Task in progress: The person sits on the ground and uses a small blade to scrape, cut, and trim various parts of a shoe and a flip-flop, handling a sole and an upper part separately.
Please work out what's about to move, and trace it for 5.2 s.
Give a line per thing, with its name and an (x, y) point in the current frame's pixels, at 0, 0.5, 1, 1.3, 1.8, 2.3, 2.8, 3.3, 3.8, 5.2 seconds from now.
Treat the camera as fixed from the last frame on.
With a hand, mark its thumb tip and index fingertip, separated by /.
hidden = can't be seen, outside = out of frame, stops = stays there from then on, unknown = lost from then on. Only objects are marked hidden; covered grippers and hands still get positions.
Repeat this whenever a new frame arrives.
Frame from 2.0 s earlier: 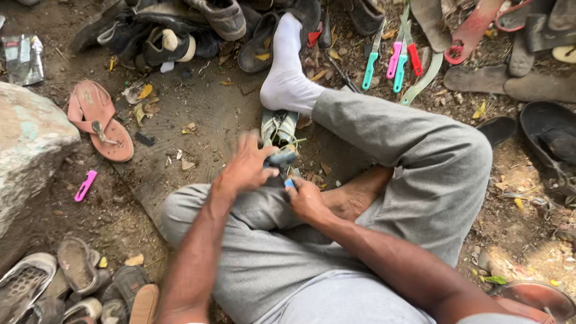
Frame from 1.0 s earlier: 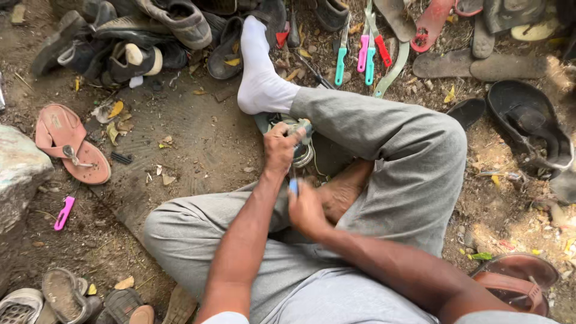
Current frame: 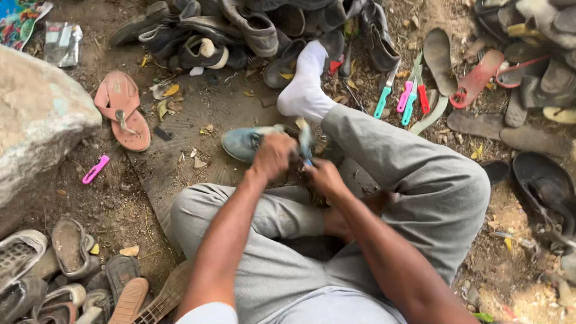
blue-handled knife: (308, 162) (289, 143) (288, 137) (288, 138) (288, 135) (285, 133) (283, 146) (289, 150) (302, 176) (294, 197)
grey-blue shoe upper with lime lining: (259, 144) (240, 140) (256, 151) (259, 132) (268, 138) (265, 140) (268, 135) (265, 130) (268, 133) (258, 131)
beige shoe sole: (252, 153) (221, 143) (248, 153) (246, 139) (266, 148) (255, 150) (258, 136) (263, 137) (264, 135) (275, 124)
left hand: (291, 154)/(291, 153) (275, 129)/(271, 125) (271, 118)/(265, 124) (279, 128)/(267, 129) (271, 118)/(266, 125) (266, 117)/(262, 124) (261, 114)/(263, 118) (255, 104)/(259, 110) (251, 107)/(257, 108) (273, 178)/(279, 173)
right hand: (307, 168)/(306, 172) (287, 146)/(288, 147) (284, 138)/(283, 140) (287, 139)/(289, 135) (289, 137)/(288, 137) (286, 135)/(285, 135) (285, 151)/(288, 152) (289, 153)/(289, 153) (303, 179)/(305, 179) (294, 201)/(295, 201)

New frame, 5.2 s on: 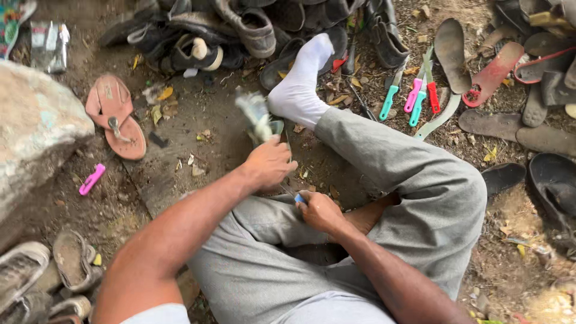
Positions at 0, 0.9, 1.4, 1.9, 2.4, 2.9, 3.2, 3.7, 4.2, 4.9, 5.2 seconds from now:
blue-handled knife: (297, 197) (321, 153) (321, 163) (311, 170) (295, 164) (294, 154) (294, 163) (301, 155) (313, 138) (316, 143) (313, 143)
grey-blue shoe upper with lime lining: (261, 126) (258, 134) (253, 135) (251, 133) (247, 139) (246, 141) (248, 143) (260, 147) (272, 141) (273, 144) (268, 128)
beige shoe sole: (273, 140) (240, 112) stops
left hand: (275, 177)/(283, 171) (300, 143)/(299, 147) (293, 146)/(294, 150) (301, 147)/(293, 150) (291, 138)/(284, 141) (283, 145)/(280, 148) (281, 164)/(273, 164) (275, 120)/(260, 115) (276, 117)/(279, 109) (252, 102)/(254, 103) (248, 100)/(237, 95)
right hand: (297, 202)/(298, 200) (320, 159)/(324, 163) (320, 168)/(322, 164) (312, 178)/(317, 172) (291, 171)/(294, 167) (288, 157)/(292, 155) (291, 170)/(295, 168) (295, 165)/(301, 158) (316, 147)/(313, 134) stops

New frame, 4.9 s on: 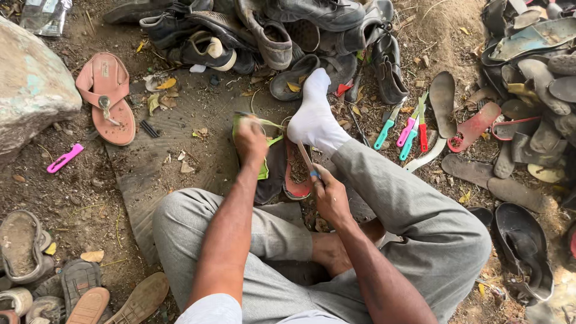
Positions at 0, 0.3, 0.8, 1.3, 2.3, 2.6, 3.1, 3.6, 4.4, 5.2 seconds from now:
blue-handled knife: (311, 169) (308, 169) (283, 139) (284, 158) (295, 193) (314, 178) (327, 179) (337, 182) (325, 187) (309, 177)
grey-blue shoe upper with lime lining: (263, 162) (263, 149) (248, 134) (253, 137) (226, 126) (212, 117) (244, 128) stops
beige shoe sole: (298, 165) (298, 165) (298, 165) (298, 165) (298, 165) (298, 165) (301, 152) (300, 151) (295, 150) (289, 158)
red insole: (297, 167) (297, 167) (297, 167) (297, 167) (297, 167) (297, 167) (297, 167) (297, 167) (304, 150) (268, 141)
left hand: (250, 118)/(251, 119) (249, 116)/(239, 110) (272, 136)/(268, 137) (270, 132)/(267, 136) (225, 110)/(222, 114) (252, 123)/(238, 111) (317, 190)/(289, 152) (318, 189)/(291, 153) (291, 164)/(288, 172) (238, 167)/(232, 160)
right hand: (313, 176)/(314, 164) (310, 176)/(310, 163) (288, 158)/(284, 138) (286, 175)/(287, 148) (300, 204)/(298, 202) (318, 202)/(313, 188) (329, 194)/(330, 177) (344, 187)/(337, 177) (324, 192)/(326, 180) (298, 191)/(306, 180)

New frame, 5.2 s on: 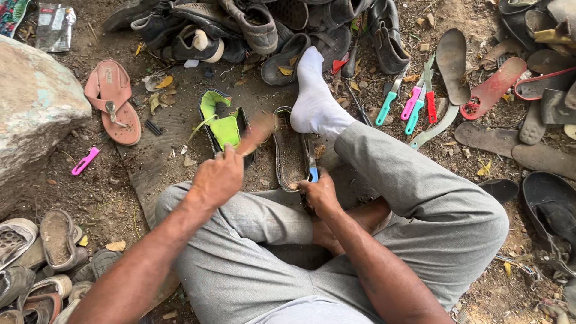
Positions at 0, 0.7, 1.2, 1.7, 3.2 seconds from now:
blue-handled knife: (312, 167) (305, 180) (304, 168) (294, 170) (291, 162)
grey-blue shoe upper with lime lining: (224, 128) (224, 128) (224, 128) (174, 76) hidden
beige shoe sole: (290, 150) (262, 161) hidden hidden (220, 93)
red insole: (255, 135) (234, 129) (234, 129) (221, 66) hidden
left hand: (234, 163)/(229, 156) (247, 160)/(248, 168) (219, 133)/(189, 133) (267, 97)/(257, 93) (178, 120)/(189, 108)
right hand: (300, 182)/(310, 171) (298, 191)/(303, 186) (299, 178)/(303, 170) (290, 181)/(294, 171) (286, 173)/(289, 163)

